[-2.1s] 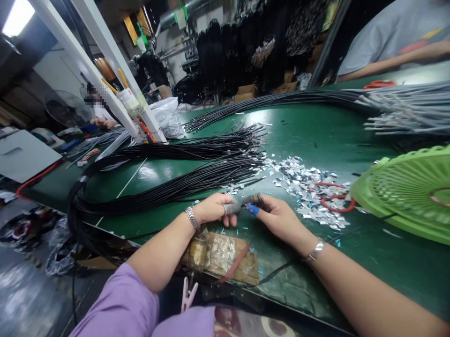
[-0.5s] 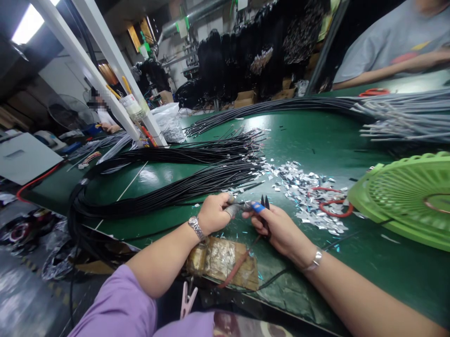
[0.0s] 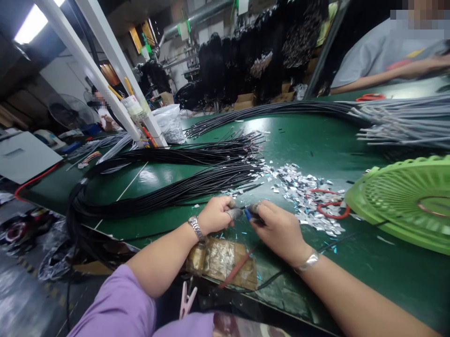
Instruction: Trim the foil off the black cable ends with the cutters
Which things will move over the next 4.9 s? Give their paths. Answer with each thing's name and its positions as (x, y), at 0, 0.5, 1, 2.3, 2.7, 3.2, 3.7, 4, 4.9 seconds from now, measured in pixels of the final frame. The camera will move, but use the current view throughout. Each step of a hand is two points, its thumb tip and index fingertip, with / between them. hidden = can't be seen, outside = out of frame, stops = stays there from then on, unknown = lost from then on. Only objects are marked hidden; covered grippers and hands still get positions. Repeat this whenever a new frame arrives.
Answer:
small black cutters: (254, 215) (250, 227) (255, 211) (251, 215) (251, 214) (257, 209) (257, 210) (261, 207) (253, 210)
single black cable: (238, 208) (235, 198) (236, 203) (235, 206) (235, 207) (237, 206) (234, 199) (239, 204) (237, 203)
left hand: (242, 212)/(236, 214) (242, 202)/(236, 202) (240, 207)/(238, 207) (236, 211)/(238, 210) (235, 211)/(237, 210) (247, 211)/(237, 210) (240, 198)/(233, 205) (245, 206)/(235, 207) (246, 209)/(234, 208)
right hand: (255, 214)/(254, 220) (253, 221)/(249, 226) (263, 212)/(259, 216) (261, 214)/(256, 219) (260, 214)/(253, 218) (243, 209)/(246, 213) (247, 209)/(253, 216) (248, 208)/(246, 207) (262, 212)/(255, 216)

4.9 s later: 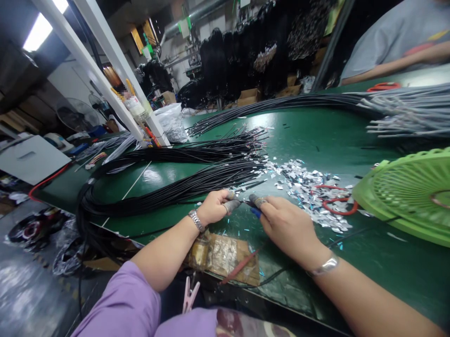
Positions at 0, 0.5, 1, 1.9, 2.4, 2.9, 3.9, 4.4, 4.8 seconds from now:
small black cutters: (255, 207) (257, 206) (266, 200) (264, 205) (264, 205) (270, 203) (254, 206) stops
single black cable: (239, 200) (240, 201) (244, 205) (243, 209) (244, 211) (239, 204) stops
left hand: (248, 205)/(236, 206) (245, 205)/(236, 207) (248, 206)/(241, 210) (252, 213)/(241, 216) (251, 214)/(240, 217) (244, 209)/(239, 210) (246, 200)/(235, 206) (247, 203)/(235, 207) (242, 205)/(235, 208)
right hand: (264, 209)/(258, 212) (261, 207)/(255, 209) (248, 204)/(254, 203) (246, 217)/(253, 208) (247, 217)/(254, 209) (246, 207)/(253, 203) (259, 209)/(253, 209) stops

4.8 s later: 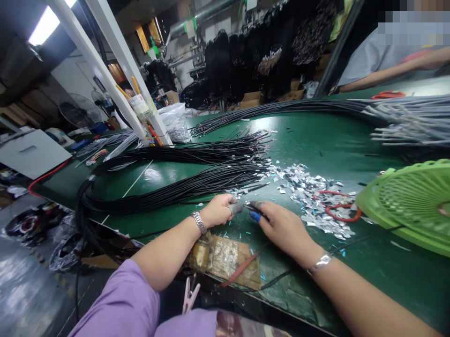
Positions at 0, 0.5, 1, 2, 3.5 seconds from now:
small black cutters: (255, 210) (261, 204) (262, 207) (260, 206) (256, 210)
left hand: (244, 207)/(237, 210) (241, 204)/(236, 206) (242, 211)/(239, 211) (237, 204)/(235, 203) (230, 209)/(233, 211)
right hand: (259, 213)/(253, 214) (253, 207)/(253, 210) (250, 210)/(252, 213) (261, 210)/(259, 212) (261, 216)/(255, 214)

